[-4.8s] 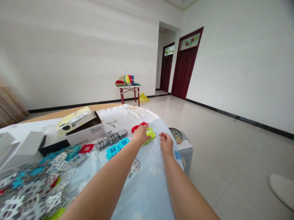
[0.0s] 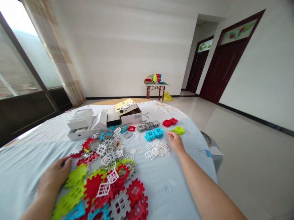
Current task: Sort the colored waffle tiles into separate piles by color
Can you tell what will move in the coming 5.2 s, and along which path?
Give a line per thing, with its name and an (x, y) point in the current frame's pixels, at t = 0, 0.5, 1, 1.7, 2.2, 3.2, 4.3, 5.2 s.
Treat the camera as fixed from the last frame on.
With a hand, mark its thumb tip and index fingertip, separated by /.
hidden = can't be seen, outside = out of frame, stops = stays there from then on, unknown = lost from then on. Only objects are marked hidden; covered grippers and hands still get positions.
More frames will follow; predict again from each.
red waffle tile with opening: (123, 172) (123, 172) (123, 172) (123, 172) (123, 172) (125, 169) (126, 149) (127, 151)
white window piece: (113, 177) (113, 177) (113, 177) (113, 177) (113, 177) (113, 177) (130, 152) (136, 147)
right hand: (170, 136)/(167, 133) (169, 136)/(166, 134) (169, 137)/(166, 134) (147, 145)/(143, 143) (136, 151)/(133, 149) (129, 179)/(124, 163) (132, 157)/(128, 153) (137, 149)/(132, 146)

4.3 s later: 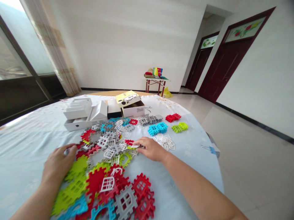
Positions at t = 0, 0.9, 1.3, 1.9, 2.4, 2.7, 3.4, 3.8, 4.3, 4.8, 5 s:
white window piece: (136, 146) (141, 140) (139, 141) hidden hidden hidden hidden hidden hidden hidden hidden
gray waffle tile: (132, 153) (132, 153) (132, 153) (134, 161) (140, 137) (140, 139) (141, 123) (142, 121) stops
red waffle tile: (134, 122) (134, 122) (134, 122) (134, 122) (134, 122) (134, 122) (134, 122) (134, 122) (131, 126) (127, 130) (130, 133)
right hand: (137, 151)/(132, 146) (141, 143)/(136, 139) (138, 144)/(134, 138) (139, 166)/(131, 153) (145, 139)/(142, 138) (145, 144)/(141, 139) (145, 130)/(139, 121) (146, 122)/(140, 116) (128, 123)/(126, 119) (122, 134)/(122, 129) (124, 140)/(123, 134)

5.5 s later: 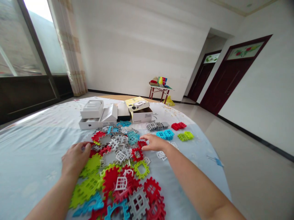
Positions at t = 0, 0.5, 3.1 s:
red waffle tile: (142, 145) (144, 141) (180, 124)
right hand: (143, 149)/(139, 140) (146, 140)/(142, 133) (184, 126)/(181, 122)

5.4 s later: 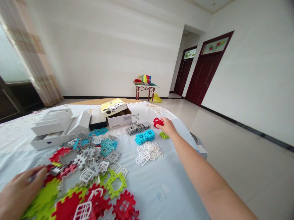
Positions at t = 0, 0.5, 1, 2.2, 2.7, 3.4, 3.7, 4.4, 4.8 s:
blue waffle tile: (107, 149) (107, 149) (107, 149) (117, 157) (120, 154) (139, 137) stops
gray waffle tile: (113, 158) (113, 158) (113, 158) (113, 158) (113, 158) (113, 158) (113, 158) (123, 148) (140, 125)
right hand: (157, 126)/(159, 119) (163, 121)/(166, 118) (160, 120)/(160, 117) (126, 157)/(116, 156) (119, 160)/(118, 148) (136, 140)/(136, 132) (121, 157)/(119, 150) (122, 154)/(123, 143) (138, 128)/(140, 122)

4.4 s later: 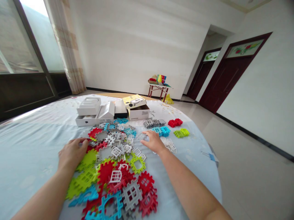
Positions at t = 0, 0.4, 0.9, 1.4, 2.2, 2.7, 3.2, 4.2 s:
gray waffle tile: (142, 137) (157, 120) (156, 120) (152, 118) (153, 120) (155, 123) (154, 124) (152, 122)
right hand: (142, 141)/(142, 133) (155, 122)/(157, 118) (156, 123)/(157, 118) (151, 121)/(153, 117) (154, 120)/(153, 119) (158, 125)/(155, 124) (157, 125)/(153, 123) (154, 126)/(150, 118)

